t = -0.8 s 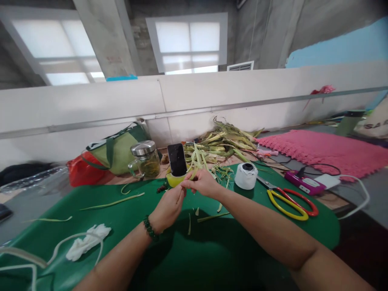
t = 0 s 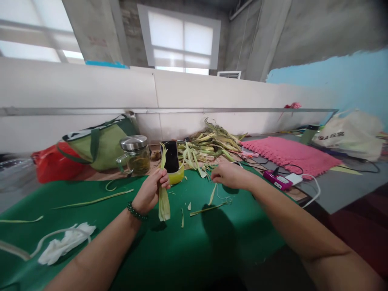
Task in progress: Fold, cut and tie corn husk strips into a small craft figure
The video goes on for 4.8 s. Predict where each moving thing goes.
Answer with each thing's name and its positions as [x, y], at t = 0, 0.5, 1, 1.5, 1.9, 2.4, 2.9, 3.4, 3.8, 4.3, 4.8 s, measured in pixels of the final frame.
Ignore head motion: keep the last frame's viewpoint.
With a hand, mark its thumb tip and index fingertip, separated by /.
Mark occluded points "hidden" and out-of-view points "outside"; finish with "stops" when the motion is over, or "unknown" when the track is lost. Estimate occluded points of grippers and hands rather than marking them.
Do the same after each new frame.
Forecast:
pale green corn husk bundle: [163, 188] [164, 191] [164, 193] [163, 189] [160, 188] [165, 191] [165, 199] [167, 196] [167, 205] [174, 196] [171, 193]
thin white thread: [217, 189] [217, 194] [218, 158] [194, 165] [175, 171] [181, 179] [180, 181] [179, 191] [184, 186] [181, 190] [180, 184]
left hand: [169, 169]/[165, 176] [174, 172]/[169, 180] [174, 174]/[170, 179] [170, 171]/[167, 177] [165, 171]/[162, 175] [174, 173]/[170, 180] [179, 181]/[179, 189] [179, 177]/[174, 187] [185, 190]/[180, 199] [178, 191]/[180, 197] [180, 179]/[177, 190]
right hand: [214, 180]/[214, 183] [220, 189]/[218, 191] [220, 156]/[219, 152] [268, 105]/[269, 101] [184, 169]/[178, 169] [181, 177]/[178, 180] [183, 179]/[183, 183] [179, 182]/[181, 188] [184, 180]/[185, 185] [183, 183]/[182, 188] [178, 182]/[180, 187]

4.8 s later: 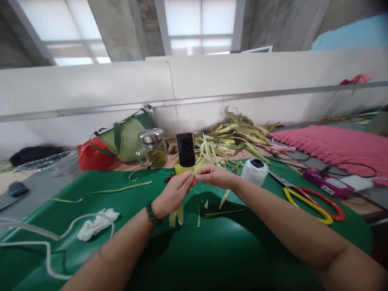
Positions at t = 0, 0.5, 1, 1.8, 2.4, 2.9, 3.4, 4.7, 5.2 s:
pale green corn husk bundle: [185, 190] [185, 178] [183, 177] [189, 176] [190, 189] [185, 175] hidden [178, 191] [180, 196]
thin white thread: [195, 181] [190, 187] [190, 168] [193, 182] [196, 184] [188, 183] hidden [190, 185] [194, 187]
left hand: [195, 175]/[192, 188] [185, 175]/[187, 181] [185, 170]/[187, 178] [187, 177]/[190, 181] [191, 190]/[195, 196] [186, 173]/[186, 183] unknown
right hand: [193, 178]/[196, 183] [195, 185]/[197, 192] [195, 170]/[198, 174] [196, 186]/[202, 192] [198, 182]/[201, 187] [194, 181]/[198, 189] [200, 187]/[206, 192] [191, 175]/[196, 187] [194, 186]/[198, 186]

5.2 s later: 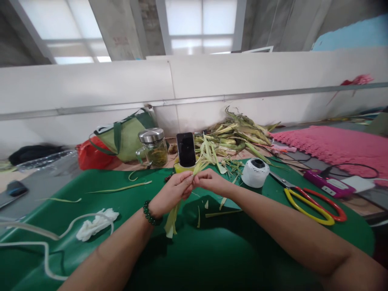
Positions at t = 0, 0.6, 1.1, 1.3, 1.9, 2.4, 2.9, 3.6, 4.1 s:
pale green corn husk bundle: [180, 196] [175, 195] [178, 198] [179, 199] [179, 196] [176, 197] [181, 208] [190, 180] [189, 180]
thin white thread: [195, 188] [189, 187] [191, 183] [191, 183] [191, 189] [192, 195] [197, 179] [195, 186] [194, 187]
left hand: [199, 175]/[195, 186] [192, 170]/[190, 179] [190, 171]/[188, 177] [189, 174]/[188, 178] [192, 183]/[193, 191] [194, 179]/[191, 191] [200, 204]/[196, 214] [192, 177]/[193, 186] [192, 177]/[193, 187]
right hand: [194, 186]/[199, 186] [191, 173]/[197, 186] [193, 183]/[203, 193] [192, 185]/[202, 193] [194, 193]/[199, 196] [193, 181]/[197, 189] [196, 188]/[200, 195] stops

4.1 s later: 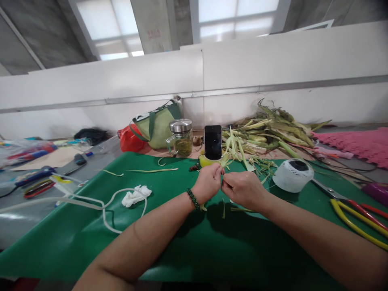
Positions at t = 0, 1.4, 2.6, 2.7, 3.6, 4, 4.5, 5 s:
pale green corn husk bundle: [218, 171] [219, 167] [217, 165] [216, 165] [212, 178] [214, 168] [213, 173] [211, 189]
left hand: [221, 168]/[222, 178] [221, 166]/[220, 175] [217, 163]/[216, 173] [216, 166]/[215, 175] [218, 180]/[218, 188] [223, 163]/[221, 173] [223, 162]/[221, 170] [229, 185]/[228, 190]
right hand: [223, 181]/[229, 187] [224, 174]/[225, 181] [222, 173]/[226, 182] [221, 178]/[227, 186] [227, 184]/[232, 191] [224, 167]/[227, 178] [223, 175]/[234, 185] [228, 171]/[237, 181]

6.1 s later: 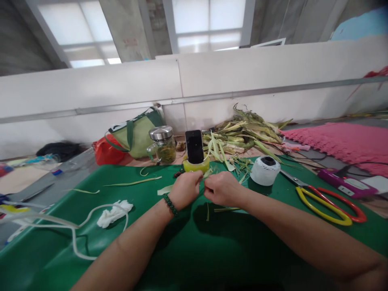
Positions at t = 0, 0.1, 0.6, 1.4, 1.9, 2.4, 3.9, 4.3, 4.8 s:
pale green corn husk bundle: [188, 183] [191, 189] [193, 178] [194, 182] [191, 188] [196, 192] [219, 201] [221, 204] [222, 204]
left hand: [200, 180]/[201, 186] [205, 189]/[204, 195] [202, 169]/[203, 173] [204, 170]/[202, 174] [203, 167]/[198, 168] [207, 169]/[200, 170] [206, 183]/[203, 189] [207, 188]/[207, 192] [208, 185]/[206, 189]
right hand: [207, 187]/[212, 192] [209, 186]/[217, 191] [202, 177]/[210, 187] [204, 180]/[211, 188] [198, 178]/[197, 177] [204, 169]/[206, 173] [205, 184]/[205, 182] [205, 173]/[204, 171] [213, 186]/[216, 190]

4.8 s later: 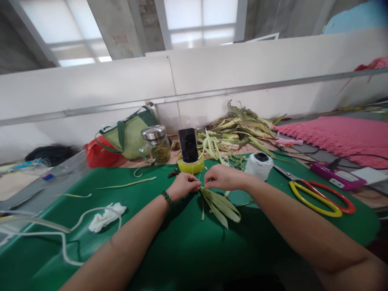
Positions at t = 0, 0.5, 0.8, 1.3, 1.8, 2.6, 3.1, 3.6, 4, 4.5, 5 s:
pale green corn husk bundle: [216, 202] [216, 203] [218, 205] [218, 206] [219, 209] [218, 209] [220, 204] [199, 203] [199, 204] [198, 207] [193, 201]
thin white thread: [202, 184] [196, 178] [195, 177] [206, 189] [198, 182] [198, 183] hidden hidden hidden hidden hidden
left hand: [202, 184]/[200, 188] [202, 188]/[200, 193] [203, 189]/[203, 192] [202, 185]/[201, 191] [203, 191]/[202, 195] [204, 189]/[202, 191] [195, 185]/[200, 187] [195, 175]/[200, 178] stops
right hand: [206, 185]/[209, 189] [194, 174]/[193, 176] [194, 173]/[193, 174] [212, 190]/[215, 193] [198, 177]/[199, 181] [200, 189]/[208, 191] [204, 181]/[198, 181] [195, 177]/[197, 181] [198, 176]/[201, 181] [197, 178]/[197, 180] [202, 167]/[196, 167]

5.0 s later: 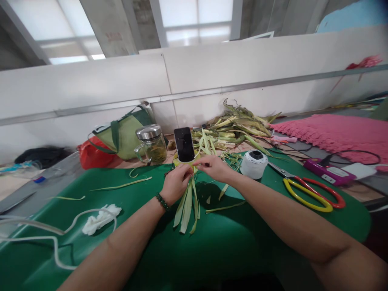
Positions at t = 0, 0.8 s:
right hand: [198, 167]/[192, 166] [191, 176]/[192, 177]

